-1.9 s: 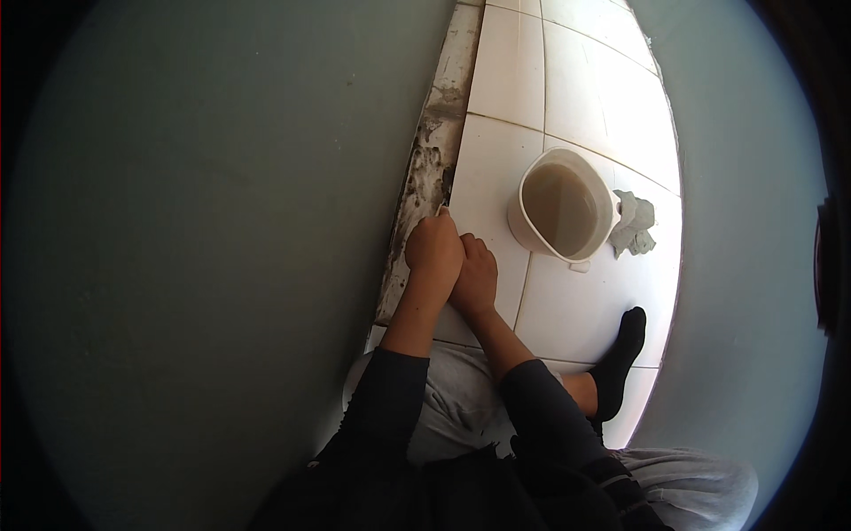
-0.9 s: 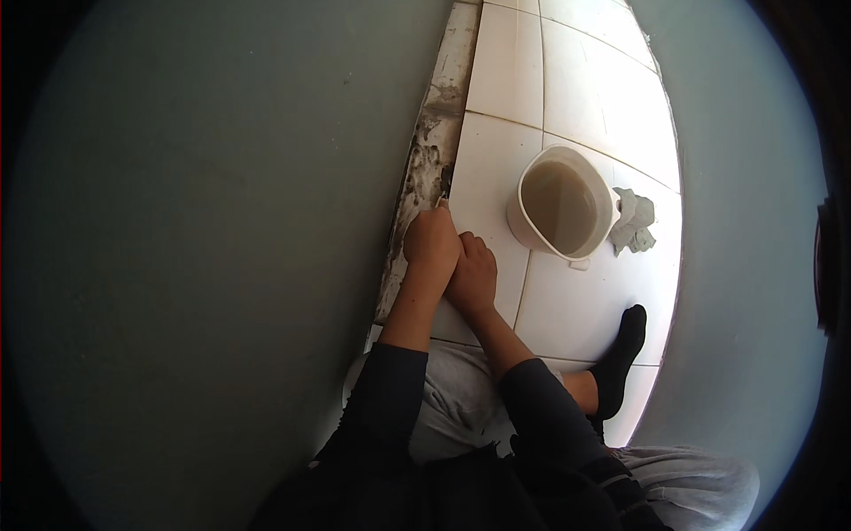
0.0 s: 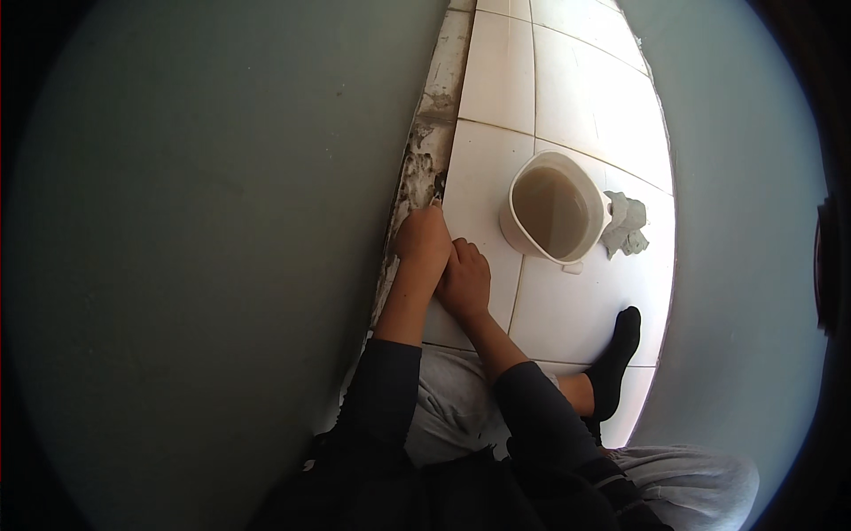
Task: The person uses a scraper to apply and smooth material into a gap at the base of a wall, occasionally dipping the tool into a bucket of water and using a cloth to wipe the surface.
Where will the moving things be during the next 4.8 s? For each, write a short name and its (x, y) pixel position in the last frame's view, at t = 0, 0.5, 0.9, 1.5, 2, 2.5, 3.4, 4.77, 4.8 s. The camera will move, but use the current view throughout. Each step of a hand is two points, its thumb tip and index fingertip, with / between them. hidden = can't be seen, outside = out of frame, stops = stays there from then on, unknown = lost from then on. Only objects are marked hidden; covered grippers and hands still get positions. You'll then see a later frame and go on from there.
slim white and black brush-like scraper: (436, 203) (423, 237) (424, 228) (425, 243) (419, 215) (411, 211) (423, 223) (430, 210) (430, 218)
left hand: (433, 211)/(429, 215) (428, 239)/(425, 245) (429, 234)/(425, 238) (421, 242)/(418, 247) (419, 229)/(416, 235) (402, 229)/(400, 205) (421, 234)/(419, 225) (431, 222)/(425, 217) (431, 225)/(425, 219)

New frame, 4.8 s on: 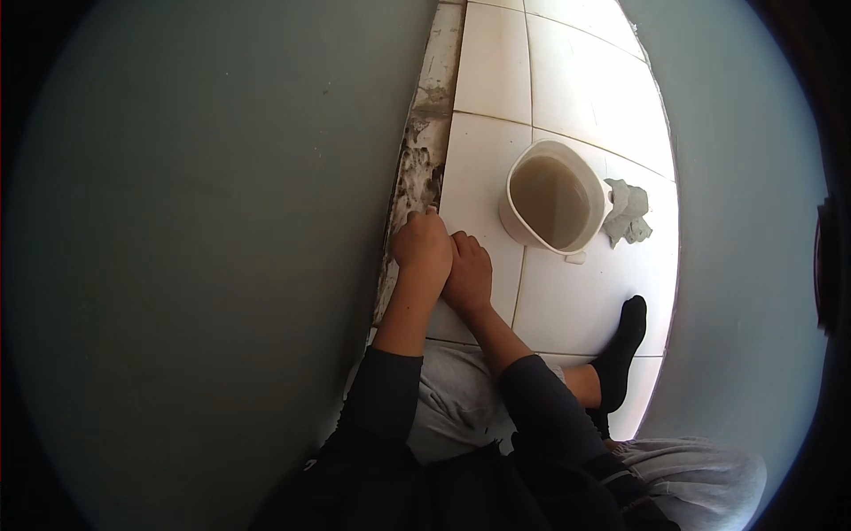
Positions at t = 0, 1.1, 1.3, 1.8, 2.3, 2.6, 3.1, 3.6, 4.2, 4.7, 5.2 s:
slim white and black brush-like scraper: (431, 211) (430, 193) (432, 211) (427, 195) (432, 218) (427, 211) (425, 208) (426, 224) (424, 233) (423, 219) (421, 230)
left hand: (432, 218)/(426, 213) (432, 212)/(426, 205) (431, 221)/(427, 210) (429, 206)/(423, 216) (433, 219)/(425, 222) (429, 223)/(423, 216) (428, 222)/(420, 221) (426, 233)/(419, 223) (429, 244)/(418, 231) (426, 240)/(418, 226) (427, 248)/(418, 233)

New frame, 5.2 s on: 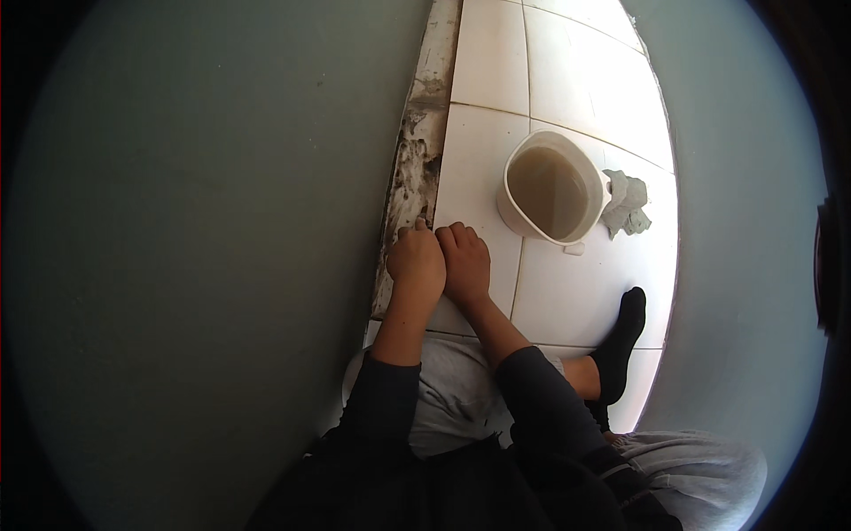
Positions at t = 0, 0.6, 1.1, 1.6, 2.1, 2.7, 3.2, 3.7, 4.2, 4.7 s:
slim white and black brush-like scraper: (420, 223) (423, 222) (423, 184) (500, 177) (561, 211) (444, 189) (434, 188) (440, 156) (432, 188) (434, 173)
left hand: (426, 241)/(417, 226) (430, 239)/(420, 229) (427, 209)/(416, 185) (481, 196)/(490, 193) (484, 267)/(476, 266) (441, 272)/(436, 277) (431, 260)/(422, 265) stops
right hand: (439, 250)/(442, 239) (438, 251)/(442, 239) (442, 248)/(443, 239) (485, 218)/(479, 200) (572, 227)/(578, 208) (453, 209)/(452, 187) (442, 210)/(444, 188) (448, 186)/(450, 167) (442, 205)/(444, 190) (443, 195)/(443, 184)

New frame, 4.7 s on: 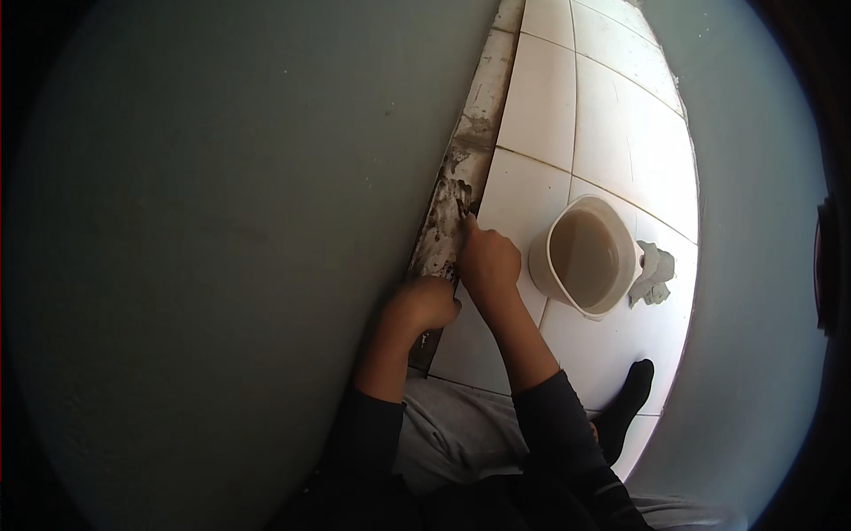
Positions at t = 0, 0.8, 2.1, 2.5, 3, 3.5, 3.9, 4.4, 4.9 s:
slim white and black brush-like scraper: (467, 219) (463, 183) (464, 175) (461, 175) (453, 192) (459, 176) (455, 199) (462, 170) (454, 196)
right hand: (473, 243)/(474, 231) (470, 203)/(468, 198) (476, 196)/(470, 191) (470, 196)/(467, 190) (460, 215)/(458, 203) (467, 201)/(460, 183) (459, 209)/(458, 193) (468, 198)/(465, 184) (460, 210)/(456, 193)

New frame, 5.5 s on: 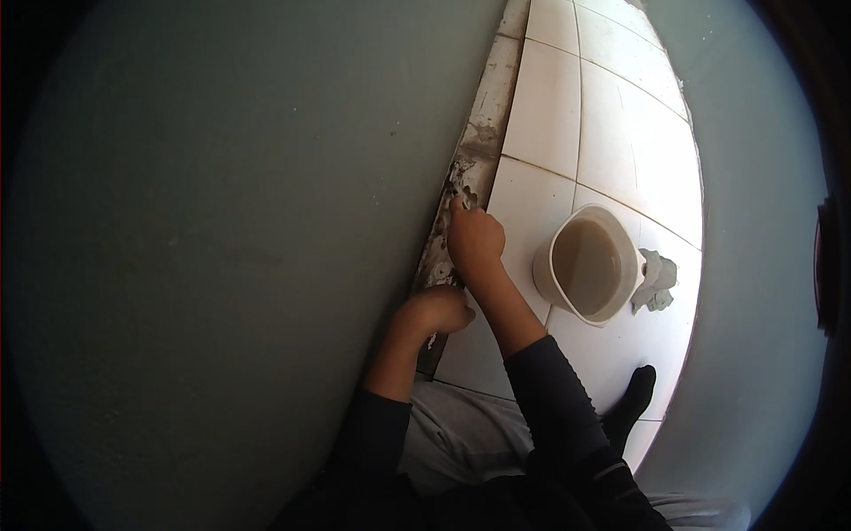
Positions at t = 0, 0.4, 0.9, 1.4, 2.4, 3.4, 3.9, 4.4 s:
slim white and black brush-like scraper: (461, 200) (453, 223) (583, 278) (472, 198) (465, 170) (457, 190) (466, 183) (466, 183)
right hand: (465, 220)/(464, 198) (470, 245)/(462, 227) (600, 286)/(598, 272) (479, 220)/(474, 200) (467, 193)/(471, 181) (461, 202)/(464, 182) stops

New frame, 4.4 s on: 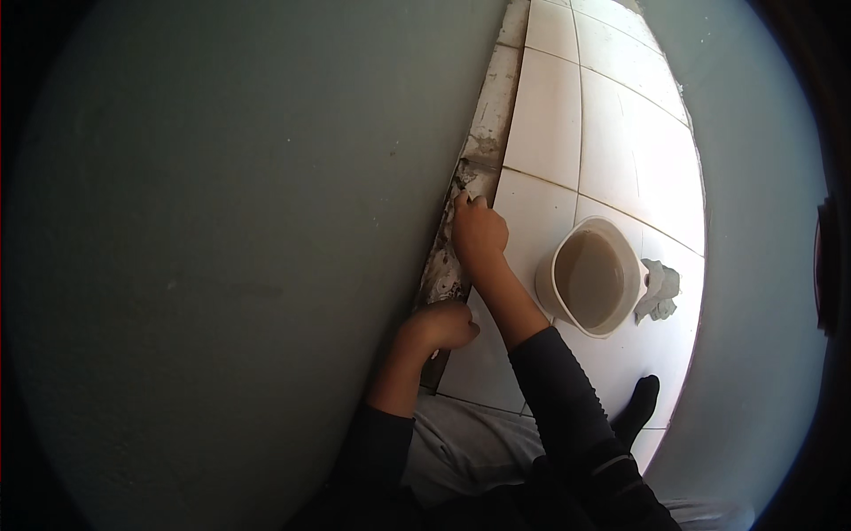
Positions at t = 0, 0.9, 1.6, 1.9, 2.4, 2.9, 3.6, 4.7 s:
right hand: (466, 215)/(469, 192) (475, 210)/(474, 186) (465, 228)/(467, 208) (466, 224)/(468, 207) (469, 220)/(467, 212) stops

